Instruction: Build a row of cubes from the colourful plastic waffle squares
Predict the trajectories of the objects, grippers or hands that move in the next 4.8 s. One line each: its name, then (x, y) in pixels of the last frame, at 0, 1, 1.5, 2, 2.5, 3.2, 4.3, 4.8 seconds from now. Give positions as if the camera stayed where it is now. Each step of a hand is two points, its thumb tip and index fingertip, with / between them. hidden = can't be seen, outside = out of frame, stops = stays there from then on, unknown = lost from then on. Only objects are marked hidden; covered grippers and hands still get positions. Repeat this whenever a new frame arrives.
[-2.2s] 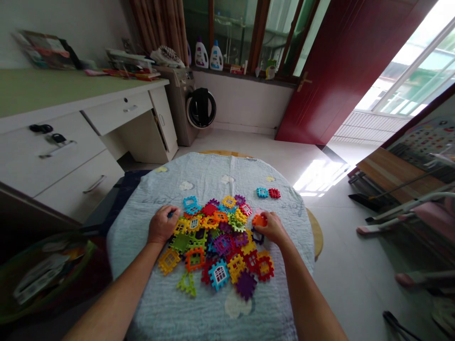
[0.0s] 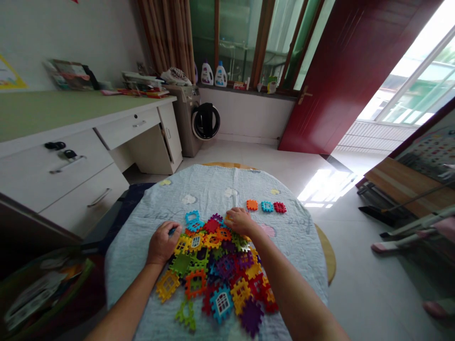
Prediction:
right hand: (225, 222)/(226, 215) (269, 223)/(265, 217) (280, 213)/(274, 203) (282, 214)/(277, 205) (282, 214)/(277, 205) (267, 209)/(264, 196) (254, 211)/(251, 198) (266, 236)/(265, 236)

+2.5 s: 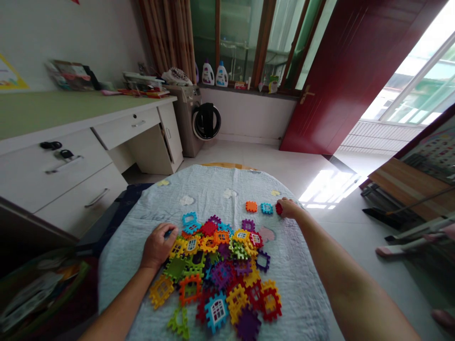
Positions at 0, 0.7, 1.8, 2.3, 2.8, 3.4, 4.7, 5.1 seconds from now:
left hand: (177, 229)/(176, 231) (176, 229)/(176, 231) (176, 229)/(176, 231) (177, 230)/(177, 232) (166, 225)/(176, 230) (173, 224)/(176, 222) (164, 238)/(162, 230) (165, 240)/(165, 235)
right hand: (282, 216)/(277, 207) (267, 211)/(264, 197) (253, 213)/(250, 200) (265, 239)/(264, 240) stops

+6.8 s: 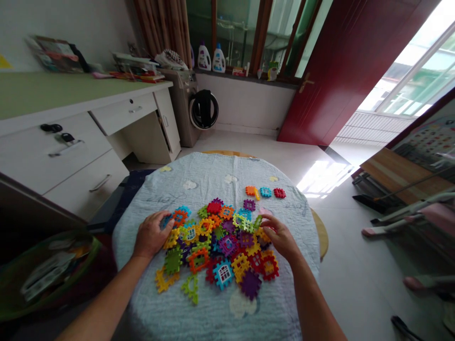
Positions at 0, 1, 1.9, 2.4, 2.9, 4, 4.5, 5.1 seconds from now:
small green lattice waffle square: hidden hidden (255, 221) (243, 222) (239, 190) (232, 191) stops
yellow waffle frame: (257, 195) (255, 195) (265, 214) stops
right hand: (264, 228)/(260, 219) (258, 194)/(253, 193) (250, 227)/(253, 215) (240, 229)/(245, 220) (243, 197)/(239, 187) (234, 198)/(231, 187) stops

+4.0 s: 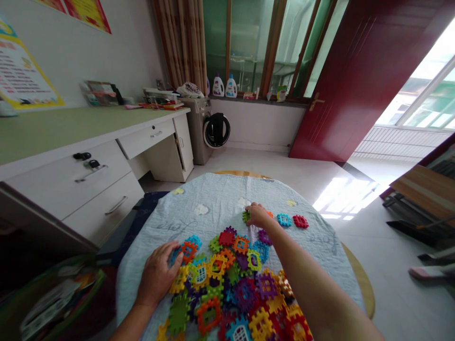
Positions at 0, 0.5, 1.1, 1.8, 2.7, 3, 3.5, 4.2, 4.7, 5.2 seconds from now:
right hand: (248, 226)/(245, 213) (251, 223)/(247, 213) (251, 225)/(246, 213) (238, 247)/(237, 230) (282, 275)/(269, 264) (290, 269)/(283, 257) (288, 277)/(281, 268) (254, 273)/(247, 262) (270, 278)/(263, 273) (256, 277)/(250, 259)

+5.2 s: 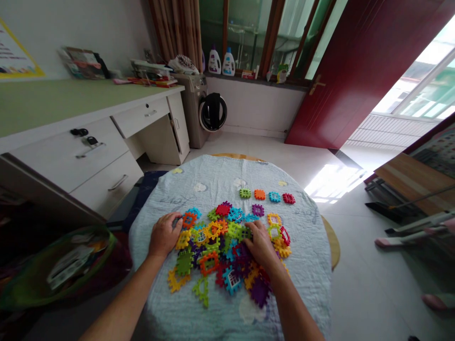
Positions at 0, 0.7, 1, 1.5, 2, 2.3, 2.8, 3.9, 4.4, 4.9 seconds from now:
small green lattice waffle square: (245, 232) (247, 231) (246, 233) (245, 229) (243, 220) (230, 211) (245, 191) stops
small solid red waffle square: (223, 209) (223, 209) (223, 209) (223, 209) (223, 209) (223, 209) (223, 209) (229, 214) (244, 224) (293, 197)
right hand: (247, 239)/(243, 226) (251, 232)/(249, 224) (244, 238)/(244, 229) (244, 239)/(244, 230) (242, 230)/(238, 217) (226, 218)/(224, 210) (247, 196)/(244, 185) (225, 221)/(224, 214) (244, 233)/(236, 220) (291, 203)/(290, 192)

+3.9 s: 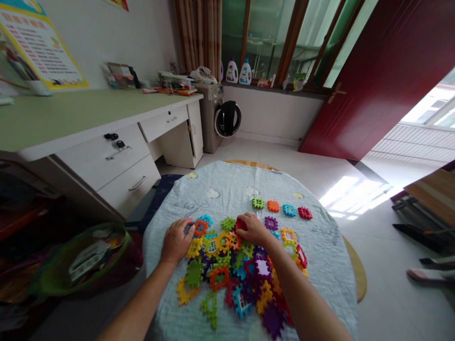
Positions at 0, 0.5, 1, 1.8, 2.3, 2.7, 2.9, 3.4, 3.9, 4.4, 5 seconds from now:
small solid red waffle square: (241, 225) (257, 238) (310, 212) (302, 211) (305, 212) stops
small solid lime waffle square: hidden hidden hidden hidden hidden hidden hidden hidden (229, 227) (229, 227) (237, 218)
right hand: (236, 232)/(236, 225) (257, 249)/(248, 233) (308, 218)/(306, 207) (307, 218)/(297, 207) (302, 239)/(299, 233) (296, 250)/(293, 245) (288, 241)/(286, 236) (230, 230)/(231, 219) (250, 237)/(247, 224) (243, 235)/(239, 231) (239, 218)/(235, 215)

